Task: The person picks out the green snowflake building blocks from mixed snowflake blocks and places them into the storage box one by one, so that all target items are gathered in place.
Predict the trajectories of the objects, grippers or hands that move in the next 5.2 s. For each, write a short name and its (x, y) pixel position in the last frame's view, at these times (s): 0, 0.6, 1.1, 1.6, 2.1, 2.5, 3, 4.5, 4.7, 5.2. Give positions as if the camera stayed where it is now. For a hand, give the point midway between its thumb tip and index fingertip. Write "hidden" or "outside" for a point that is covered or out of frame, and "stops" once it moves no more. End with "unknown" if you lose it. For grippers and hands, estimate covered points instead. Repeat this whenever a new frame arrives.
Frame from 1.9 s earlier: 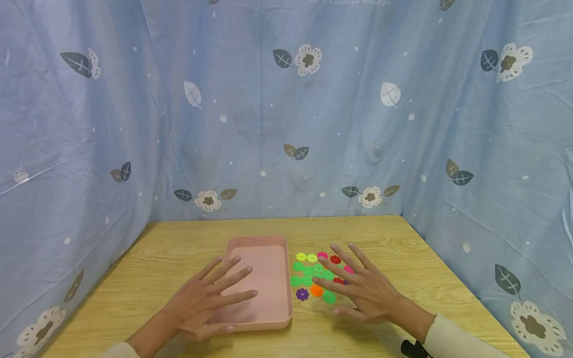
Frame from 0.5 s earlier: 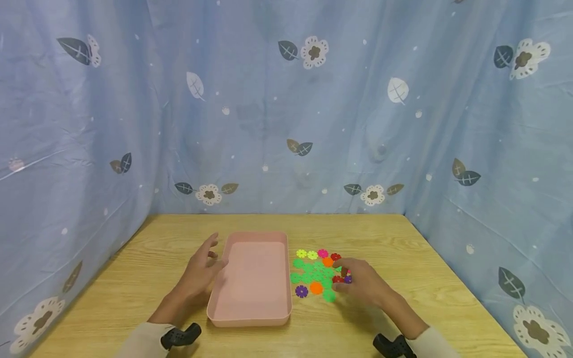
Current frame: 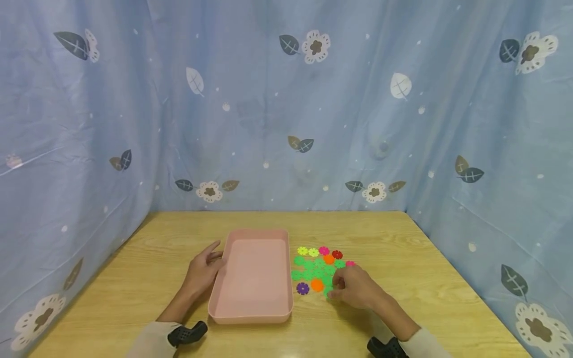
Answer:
green snowflake block: (329, 292) (329, 292) (326, 285) (294, 256) (266, 244) (249, 246) (236, 256) (235, 261) stops
right hand: (331, 296) (330, 297) (326, 283) (295, 255) (266, 243) (249, 246) (237, 257) (239, 247) (239, 244) (255, 239)

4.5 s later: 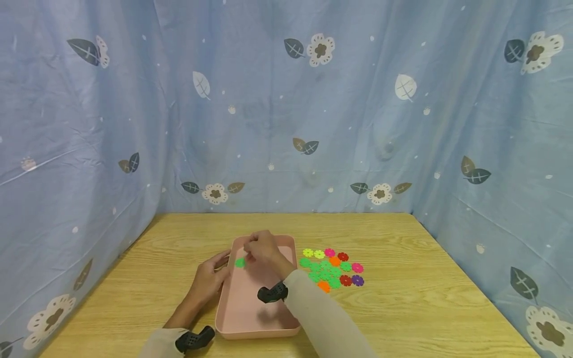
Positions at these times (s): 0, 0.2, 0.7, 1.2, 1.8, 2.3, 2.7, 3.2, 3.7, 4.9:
green snowflake block: (305, 263) (305, 263) (305, 263) (305, 263) (305, 263) (305, 263) (305, 263) (303, 263) (304, 261) (290, 240)
right hand: (245, 249) (245, 246) (260, 241) (285, 241) (300, 242) (305, 253) (305, 258) (305, 263) (306, 264) (290, 237)

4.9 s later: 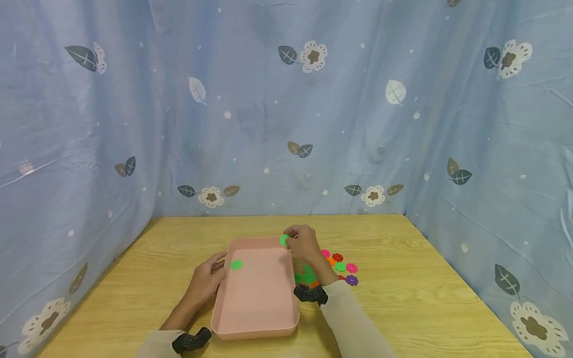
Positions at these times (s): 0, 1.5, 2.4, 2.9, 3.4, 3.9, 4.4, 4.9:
green snowflake block: (285, 241) (248, 264) stops
right hand: (285, 238) (248, 261) (248, 264) (250, 259) (254, 254) (250, 247) (264, 244) (278, 242)

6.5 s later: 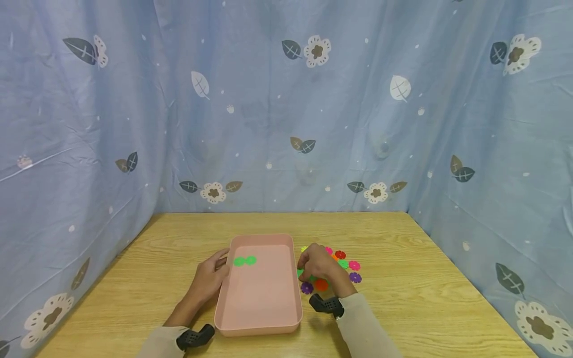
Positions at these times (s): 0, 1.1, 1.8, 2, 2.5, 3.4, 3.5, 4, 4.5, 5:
green snowflake block: (301, 273) (301, 261) (301, 252) (301, 249) (290, 241) (263, 248) (262, 248) (261, 256) stops
right hand: (299, 278) (303, 263) (303, 252) (302, 248) (292, 239) (266, 245) (265, 246) (263, 254) (264, 260) (264, 262)

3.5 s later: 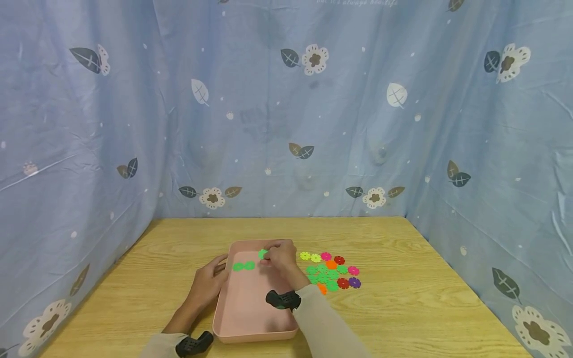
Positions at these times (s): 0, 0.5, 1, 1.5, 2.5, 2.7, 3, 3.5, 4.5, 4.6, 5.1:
green snowflake block: (262, 254) (261, 262) stops
right hand: (265, 252) (263, 260) (264, 266) (264, 268) (266, 246) (269, 244) (273, 246) (286, 247) (310, 262) (310, 263) (311, 271)

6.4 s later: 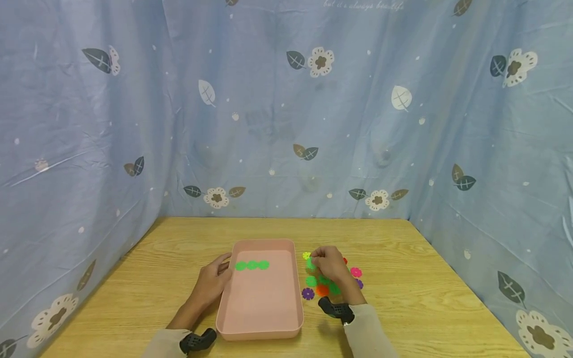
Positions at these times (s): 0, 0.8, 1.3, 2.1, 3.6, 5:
green snowflake block: (311, 264) (292, 249) (280, 248) (275, 261) stops
right hand: (313, 261) (294, 247) (282, 248) (284, 260) (279, 262) (291, 250)

